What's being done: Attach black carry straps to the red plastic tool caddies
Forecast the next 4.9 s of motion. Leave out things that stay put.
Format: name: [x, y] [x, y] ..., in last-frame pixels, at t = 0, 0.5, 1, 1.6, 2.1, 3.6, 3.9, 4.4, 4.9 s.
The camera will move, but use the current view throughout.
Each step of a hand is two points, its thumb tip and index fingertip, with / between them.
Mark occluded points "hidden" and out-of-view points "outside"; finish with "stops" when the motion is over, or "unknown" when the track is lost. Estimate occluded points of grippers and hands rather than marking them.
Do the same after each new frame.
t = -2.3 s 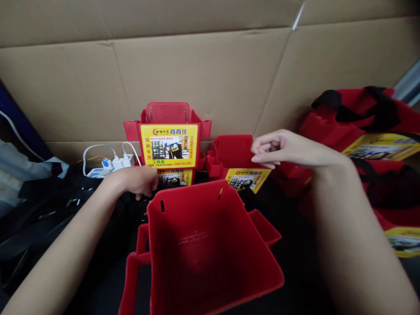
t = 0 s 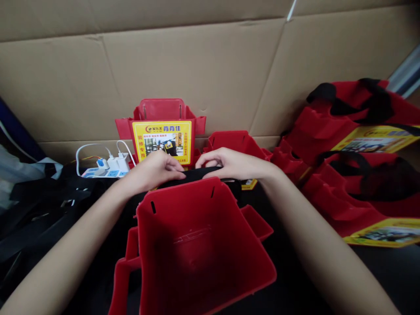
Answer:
red plastic tool caddy: [198, 249] [198, 249] [198, 249] [175, 243] [171, 244] [170, 248] [169, 248] [169, 248] [170, 244]
black carry strap with metal rings: [194, 174] [227, 169] [228, 154] [219, 182] [213, 180] [216, 180] [214, 181] [217, 183] [208, 196]
left hand: [184, 176]/[182, 179] [149, 191]/[146, 195] [169, 173]/[168, 181] [181, 195]/[188, 193] [179, 195]/[187, 192] [180, 200]/[189, 198] [180, 199]/[188, 199] [180, 201]/[187, 201] [179, 197]/[187, 195]
right hand: [206, 177]/[199, 176] [283, 153]/[264, 145] [248, 150]/[241, 150] [231, 187]/[205, 175] [209, 182]/[202, 181] [210, 194]/[203, 199] [206, 191]/[196, 198] [210, 193]/[198, 205] [209, 188]/[204, 192]

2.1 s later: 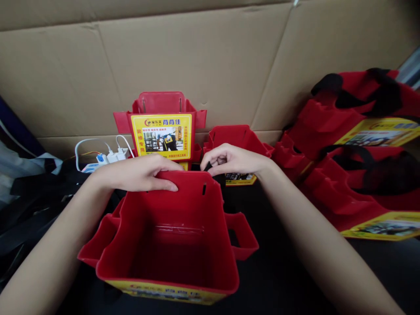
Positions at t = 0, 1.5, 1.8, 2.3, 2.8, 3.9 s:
red plastic tool caddy: [171, 236] [169, 240] [169, 240] [169, 240] [169, 237] [173, 215]
black carry strap with metal rings: [213, 173] [216, 174] [214, 174] [217, 176] [208, 190] [205, 173]
left hand: [178, 188]/[186, 186] [179, 193]/[188, 191] [179, 193]/[187, 193] [179, 194]/[186, 194] [179, 191]/[186, 189] [187, 173]/[198, 160]
right hand: [209, 175]/[202, 175] [210, 187]/[202, 192] [206, 185]/[195, 191] [210, 186]/[197, 198] [209, 182]/[204, 186] [195, 218]/[182, 251]

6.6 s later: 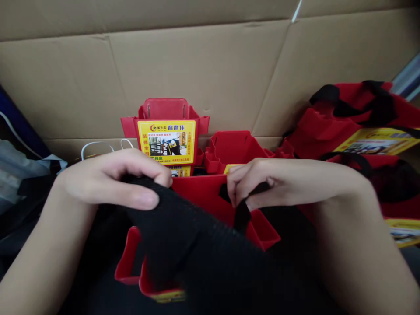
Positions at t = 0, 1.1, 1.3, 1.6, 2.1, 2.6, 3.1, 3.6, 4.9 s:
red plastic tool caddy: [203, 199] [208, 224] [206, 228] [209, 237] [213, 239] [217, 240] [217, 240] [218, 240] [199, 249]
black carry strap with metal rings: [197, 245] [134, 217] [147, 269] [134, 245] [144, 261] [163, 283] [163, 283] [170, 204] [213, 233]
left hand: [168, 196]/[149, 206] [39, 56]/[122, 82] [98, 92]/[149, 130] [184, 129]/[179, 170] [205, 172]/[204, 170] [179, 185]/[173, 197] [192, 184]/[184, 191] [180, 178]/[189, 180] [170, 183]/[174, 184]
right hand: [244, 208]/[246, 215] [218, 176]/[201, 173] [221, 182]/[202, 178] [211, 179]/[199, 139] [202, 163]/[198, 162] [205, 171]/[196, 171] [205, 176]/[197, 179] [250, 160]/[242, 153] [229, 181]/[212, 162]

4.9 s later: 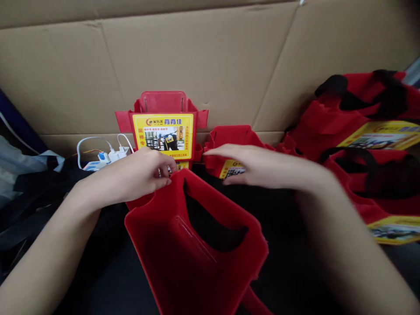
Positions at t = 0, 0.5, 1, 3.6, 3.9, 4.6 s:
red plastic tool caddy: [196, 245] [170, 249] [144, 252] [211, 246] stops
black carry strap with metal rings: [210, 229] [213, 213] [209, 176] [191, 227] [189, 230] [203, 201]
right hand: [228, 177]/[210, 157] [220, 168]/[216, 173] [246, 164]/[242, 168] [234, 203]/[234, 201] unknown

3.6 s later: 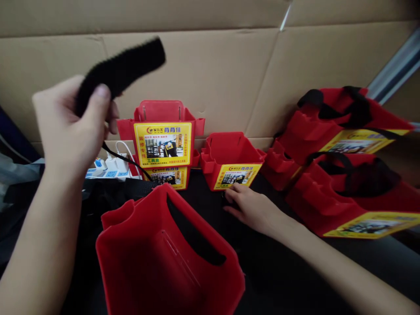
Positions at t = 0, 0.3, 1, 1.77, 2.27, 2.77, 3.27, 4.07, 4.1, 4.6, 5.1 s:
black carry strap with metal rings: [194, 232] [194, 235] [205, 206] [206, 181] [203, 181] [197, 183] [194, 178] [205, 174] [203, 174] [207, 175] [207, 173]
left hand: [105, 91]/[115, 107] [180, 198]/[180, 192] [201, 146]/[192, 165] [205, 168]/[210, 155] [188, 158]/[190, 151] [194, 154]/[190, 162] [191, 158]/[190, 163] [203, 164]/[178, 169] [202, 162]/[178, 168] [199, 151]/[191, 165] unknown

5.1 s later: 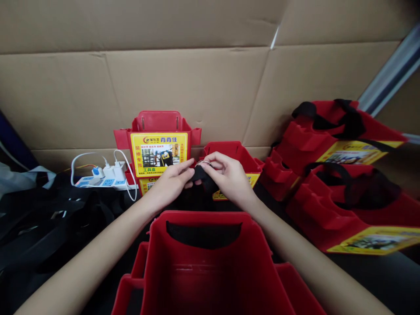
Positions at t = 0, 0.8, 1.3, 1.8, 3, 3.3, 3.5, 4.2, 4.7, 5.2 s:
black carry strap with metal rings: [202, 184] [194, 189] [201, 181] [214, 168] [215, 174] [204, 171] [200, 170] [204, 177] [196, 184] [217, 167]
right hand: [200, 165]/[202, 164] [197, 175]/[195, 169] [209, 158]/[215, 162] [243, 139]/[243, 142] [206, 173]/[198, 173] [208, 166]/[203, 164] [217, 157]/[218, 150] [241, 137]/[230, 137] [215, 183]/[200, 161] [292, 146]/[253, 153]

